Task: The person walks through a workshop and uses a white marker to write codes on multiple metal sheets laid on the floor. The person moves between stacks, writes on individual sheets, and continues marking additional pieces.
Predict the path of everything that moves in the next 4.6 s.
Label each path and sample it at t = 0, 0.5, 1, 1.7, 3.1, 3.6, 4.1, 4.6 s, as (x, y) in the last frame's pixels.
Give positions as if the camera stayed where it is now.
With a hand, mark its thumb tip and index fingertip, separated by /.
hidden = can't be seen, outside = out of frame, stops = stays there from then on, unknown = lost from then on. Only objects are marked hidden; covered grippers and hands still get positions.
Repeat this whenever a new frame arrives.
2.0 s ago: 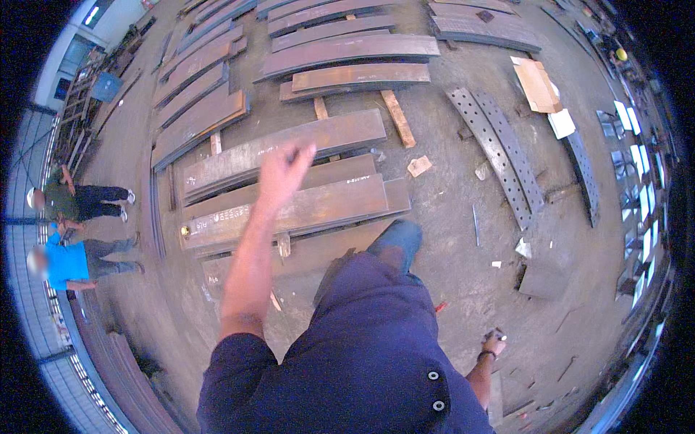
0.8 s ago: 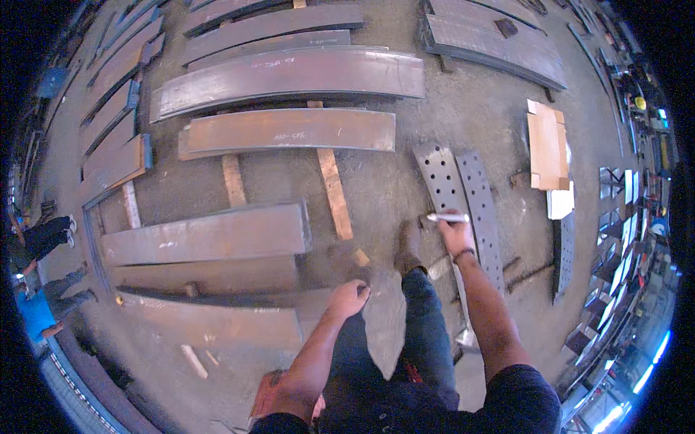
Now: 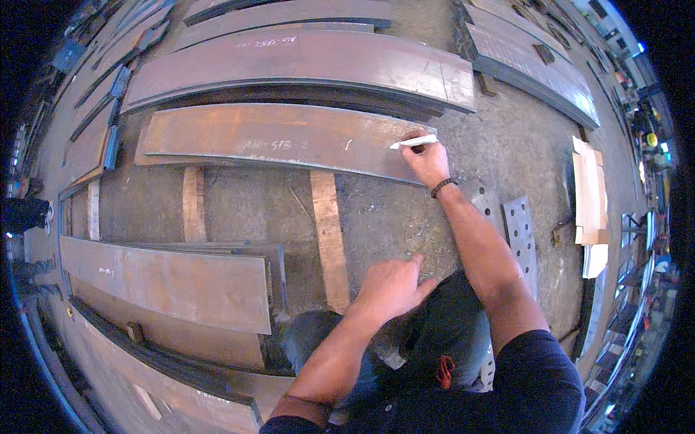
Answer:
white marker: (415, 142) (416, 142) (417, 144) (423, 149) (449, 136) (445, 124) (459, 76) (444, 77)
left hand: (434, 282)/(418, 258) (426, 302)/(410, 284) (425, 305)/(413, 280) (428, 308)/(416, 280) (427, 297)/(414, 273) (432, 244)/(420, 227) (309, 285)/(287, 269) (331, 293)/(308, 278)
right hand: (403, 147)/(405, 142) (404, 146)/(409, 142) (405, 149)/(409, 146) (412, 155)/(415, 150) (436, 136)/(440, 134) (433, 125)/(436, 120) (445, 76)/(446, 78) (432, 80)/(435, 78)

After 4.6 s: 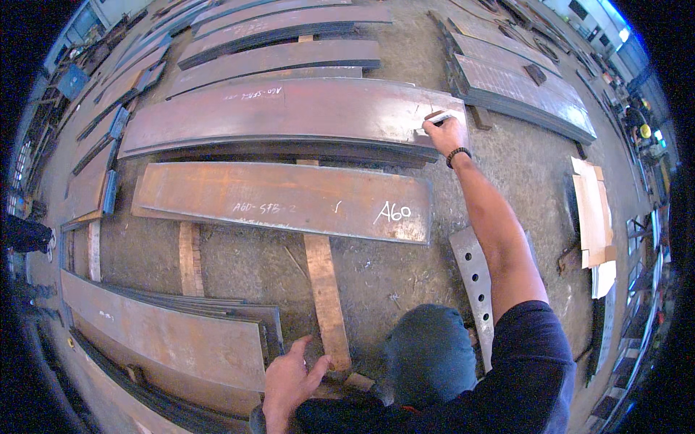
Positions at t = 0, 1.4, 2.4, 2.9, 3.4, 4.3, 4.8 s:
white marker: (438, 118) (455, 120) (503, 287) (594, 347) (643, 315) (610, 76) outside
left hand: (328, 359)/(304, 342) (334, 353)/(311, 335) (343, 348)/(324, 338) outside outside (460, 69)/(454, 116) (523, 45)/(535, 66)
right hand: (426, 123)/(429, 120) (440, 121)/(444, 121) (490, 293)/(498, 294) (589, 356)/(585, 352) (636, 317)/(634, 324) (614, 90)/(609, 88) outside

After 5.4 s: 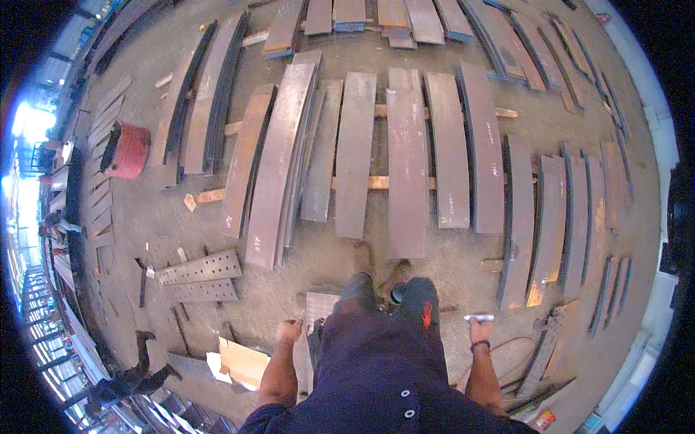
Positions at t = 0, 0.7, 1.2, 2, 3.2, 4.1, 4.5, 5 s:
white marker: (479, 318) (446, 220) (359, 199) (321, 199) (327, 187) (332, 183) (359, 212) (361, 218)
left hand: (301, 320)/(296, 324) (397, 264)/(394, 264) (395, 211)/(391, 207) (378, 214)/(376, 215) (378, 214)/(377, 213) (376, 213)/(376, 213) (390, 213)/(389, 214) (397, 212)/(395, 213)
right hand: (471, 321)/(475, 316) (442, 225)/(443, 222) (357, 206)/(356, 202) (321, 204)/(320, 201) (324, 193)/(324, 191) (329, 189)/(329, 186) (356, 217)/(356, 214) (357, 223)/(356, 221)

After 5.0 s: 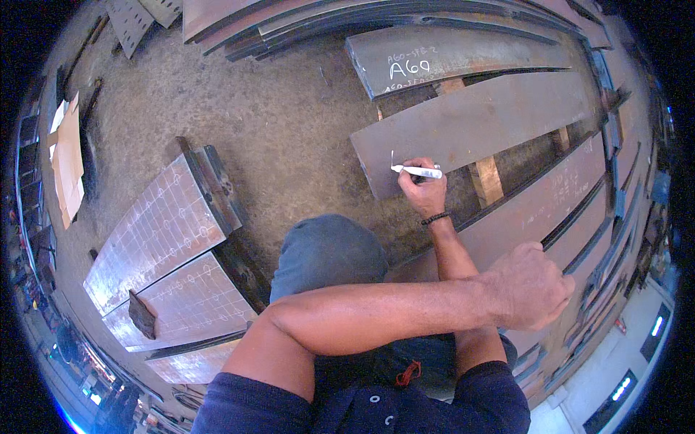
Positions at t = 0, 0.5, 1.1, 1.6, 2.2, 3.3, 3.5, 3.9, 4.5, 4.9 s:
white marker: (418, 171) (419, 165) (428, 157) (439, 156) (441, 169) (430, 361) (422, 419) (420, 429) outside outside
left hand: (557, 303)/(546, 293) (558, 301)/(547, 292) (562, 303)/(549, 294) (561, 301)/(547, 292) (557, 301)/(545, 287) (398, 409)/(409, 379) outside/(378, 420) outside/(321, 416) outside/(379, 433) outside/(382, 432)
right hand: (403, 168)/(407, 164) (407, 165)/(411, 159) (414, 155)/(418, 150) (423, 153)/(427, 149) (422, 163)/(426, 160) (425, 366)/(435, 351) (418, 423)/(428, 411) (419, 431)/(424, 421) outside/(418, 424) outside/(406, 426)

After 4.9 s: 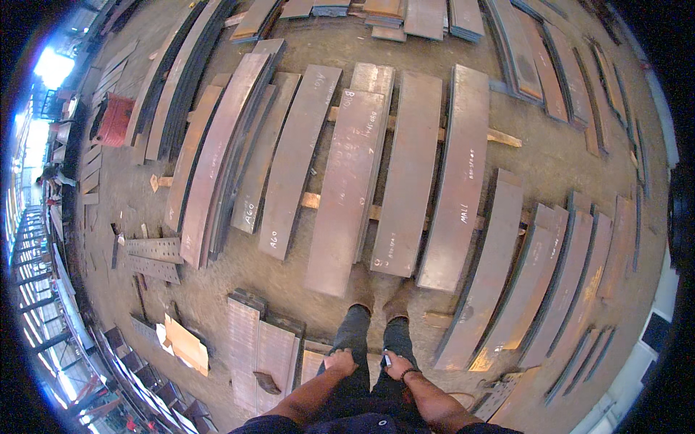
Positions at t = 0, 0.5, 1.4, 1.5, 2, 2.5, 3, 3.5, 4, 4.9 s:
white marker: (387, 359) (377, 357) (402, 368) (403, 369) (401, 370) (399, 370) (397, 369) (393, 366) (390, 363) (386, 359)
left hand: (358, 366)/(346, 354) (345, 360)/(333, 346) (375, 369)/(364, 356) (375, 368)/(364, 356) (374, 368)/(362, 358) (370, 365)/(360, 357) (366, 365)/(357, 359) (360, 362)/(352, 356) (359, 345)/(351, 339) (355, 341)/(347, 336)
right hand: (385, 367)/(385, 351) (377, 365)/(376, 350) (402, 378)/(401, 362) (402, 378)/(401, 361) (402, 378)/(399, 362) (401, 378)/(397, 362) (399, 376)/(394, 361) (394, 373)/(389, 359) (392, 371)/(388, 357) (389, 366)/(383, 352)

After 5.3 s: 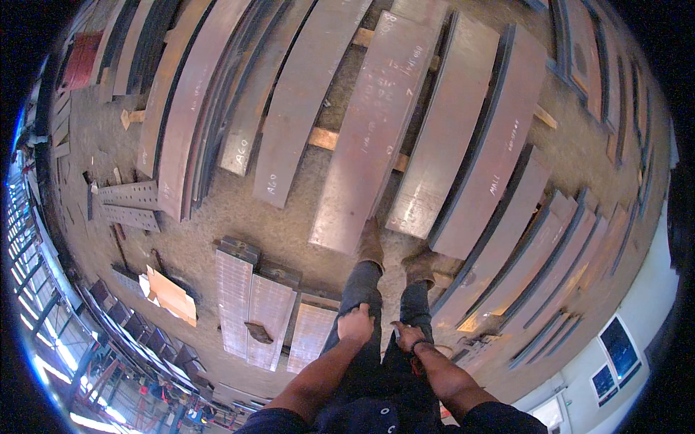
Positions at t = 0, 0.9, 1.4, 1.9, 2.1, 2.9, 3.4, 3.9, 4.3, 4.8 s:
white marker: (396, 332) (395, 332) hidden hidden hidden (424, 344) (408, 370) (387, 389) (380, 394) (416, 400)
left hand: (373, 319)/(364, 312) (372, 319)/(364, 311) (364, 313)/(353, 301) (361, 305)/(347, 286) (361, 306)/(351, 283) (396, 301)/(384, 283) (345, 299)/(330, 286) (401, 327)/(389, 309) (419, 370)/(420, 358) (418, 363)/(417, 354)
right hand: (399, 341)/(393, 322) (397, 340)/(392, 323) (388, 333)/(387, 316) (389, 329)/(388, 315) (392, 330)/(391, 316) (421, 348)/(429, 339) (406, 372)/(413, 368) (387, 386)/(390, 384) (383, 392)/(379, 392) (415, 398)/(416, 395)

